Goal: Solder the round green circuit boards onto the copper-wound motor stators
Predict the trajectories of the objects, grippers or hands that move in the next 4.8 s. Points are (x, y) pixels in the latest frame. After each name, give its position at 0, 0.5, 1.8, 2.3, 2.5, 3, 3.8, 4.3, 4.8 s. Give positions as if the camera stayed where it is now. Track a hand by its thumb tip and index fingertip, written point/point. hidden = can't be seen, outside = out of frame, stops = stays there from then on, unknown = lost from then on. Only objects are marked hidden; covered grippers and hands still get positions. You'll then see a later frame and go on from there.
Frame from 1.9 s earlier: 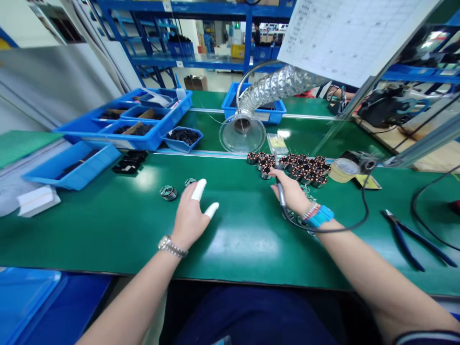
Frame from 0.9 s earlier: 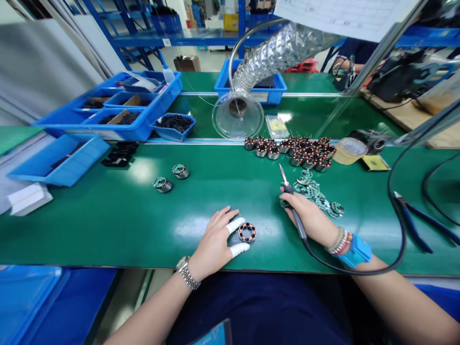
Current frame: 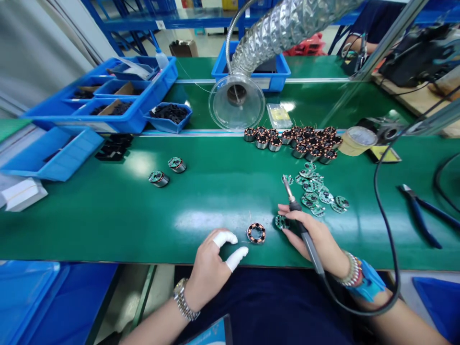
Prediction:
soldering iron: (302, 228) (284, 241) (269, 242) (298, 246) (309, 256) (314, 263) (313, 261) (313, 253) (313, 245)
round green circuit board: (282, 221) (260, 233) (252, 240) (258, 237) stops
left hand: (245, 246)/(239, 238) (251, 262)/(260, 257) (256, 237)/(253, 240) (250, 235)/(250, 239) stops
right hand: (286, 231)/(283, 217) (270, 245)/(262, 233) (258, 240)/(246, 234) (278, 242)/(272, 233) (292, 253)/(281, 234) (292, 257)/(277, 251) (294, 256)/(280, 249) (291, 248)/(278, 243) (293, 244)/(284, 229)

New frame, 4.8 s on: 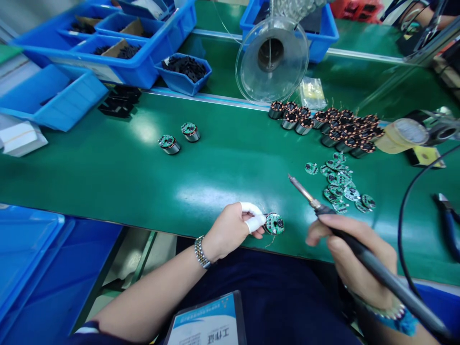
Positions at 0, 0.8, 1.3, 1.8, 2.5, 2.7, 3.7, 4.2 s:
soldering iron: (352, 243) (302, 236) (301, 236) (303, 236) (339, 261) (350, 277) (350, 275) (298, 232)
left hand: (266, 221)/(266, 224) (270, 217)/(270, 218) (268, 231)/(265, 226) (263, 228)/(262, 226) (261, 224)/(262, 227) stops
right hand: (322, 238)/(315, 220) (279, 233)/(277, 216) (279, 233)/(277, 215) (279, 233)/(277, 215) (318, 256)/(312, 234) (323, 262)/(307, 247) (323, 260)/(304, 248) (283, 234)/(270, 216)

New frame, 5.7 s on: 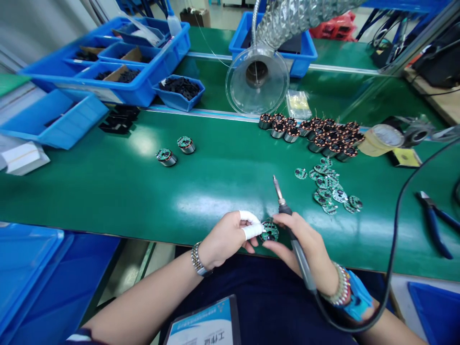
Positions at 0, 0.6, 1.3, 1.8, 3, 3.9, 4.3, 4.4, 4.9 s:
soldering iron: (295, 240) (285, 226) (313, 233) (358, 248) (358, 239) (298, 233) stops
right hand: (269, 240)/(272, 220) (272, 221)/(262, 215) (288, 227)/(288, 215) (328, 239)/(319, 225) (332, 232)/(324, 219) (276, 236)/(274, 216) stops

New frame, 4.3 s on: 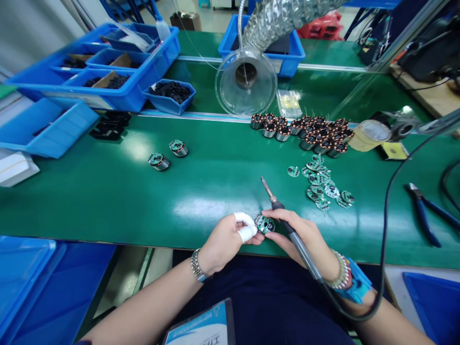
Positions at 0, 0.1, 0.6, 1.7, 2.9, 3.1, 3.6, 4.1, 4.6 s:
left hand: (261, 229)/(259, 230) (259, 228)/(257, 231) (259, 232)/(258, 225) (251, 231)/(254, 233) (254, 227)/(254, 230) (256, 230)/(256, 236) (252, 243)/(260, 230) (246, 221)/(255, 206) (251, 219)/(253, 220)

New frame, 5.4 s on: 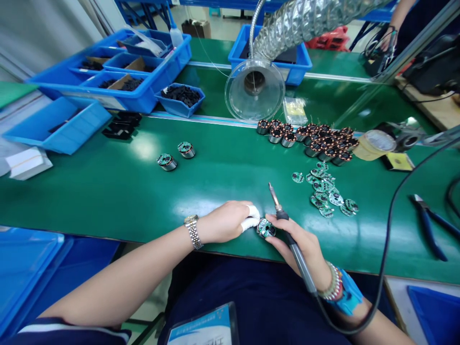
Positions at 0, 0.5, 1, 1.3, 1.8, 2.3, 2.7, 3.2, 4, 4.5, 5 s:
soldering iron: (290, 240) (290, 238) (291, 239) (291, 239) (290, 239) (299, 234) (386, 171) (362, 156) (328, 154) (407, 153) (420, 156)
copper-wound stator: (264, 229) (264, 228) (265, 229) (265, 229) (264, 229) (264, 228) (195, 168) (188, 162) stops
round green circuit board: (265, 227) (264, 227) (265, 227) (265, 227) (264, 227) (264, 226) (195, 164) (186, 158) stops
left hand: (256, 222)/(255, 228) (255, 226)/(256, 230) (257, 226)/(256, 224) (257, 227)/(259, 224) (253, 242)/(263, 230) (263, 235)/(266, 206) (205, 175)/(190, 149) (230, 220)/(230, 197) (228, 222)/(230, 201) (270, 174)/(268, 154) (283, 135)/(280, 130)
right hand: (271, 239)/(270, 223) (272, 239)/(270, 224) (271, 239)/(270, 224) (271, 239)/(269, 224) (272, 241)/(269, 226) (277, 237)/(282, 216) (375, 157)/(375, 153) (352, 153)/(353, 138) (325, 155)/(318, 140) (385, 148)/(397, 131) (397, 150)/(415, 134)

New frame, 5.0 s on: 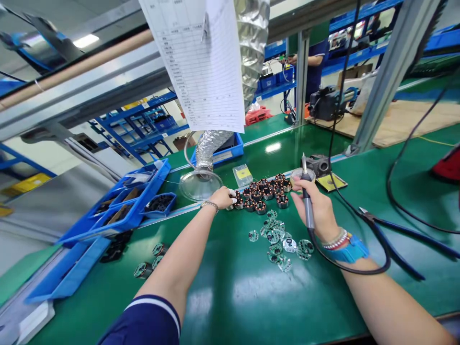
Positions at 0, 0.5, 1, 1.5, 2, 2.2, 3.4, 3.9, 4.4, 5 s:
soldering iron: (307, 194) (309, 196) (330, 194) (324, 194) (323, 197) (324, 196) (347, 194) (337, 196) (328, 200) (294, 235)
bunch of copper-wound stators: (234, 200) (218, 213) (209, 211) (209, 211) (209, 211) (209, 211) (209, 211) hidden hidden hidden
bunch of copper-wound stators: (255, 196) (255, 196) (258, 198) (257, 198) (230, 209) (226, 200) (226, 200) hidden hidden hidden
bunch of copper-wound stators: (280, 189) (280, 189) (280, 189) (280, 189) (280, 189) (280, 189) (282, 191) (247, 201) (242, 211) (242, 211)
copper-wound stator: hidden hidden hidden hidden hidden hidden hidden hidden (232, 226) (226, 272)
left hand: (236, 201)/(235, 196) (219, 212)/(220, 209) (263, 193)/(265, 188) (263, 192)/(262, 189) (244, 199)/(242, 197) (262, 215)/(257, 210) (283, 198)/(287, 188) (249, 209)/(253, 200) (231, 228)/(242, 217) (230, 278)/(227, 274)
right hand: (293, 194)/(293, 182) (293, 197)/(295, 181) (309, 191)/(315, 174) (305, 194)/(308, 178) (304, 195)/(307, 179) (304, 194)/(307, 179) (322, 190)/(327, 174) (313, 193)/(316, 177) (305, 195)/(309, 181) (283, 239)/(271, 228)

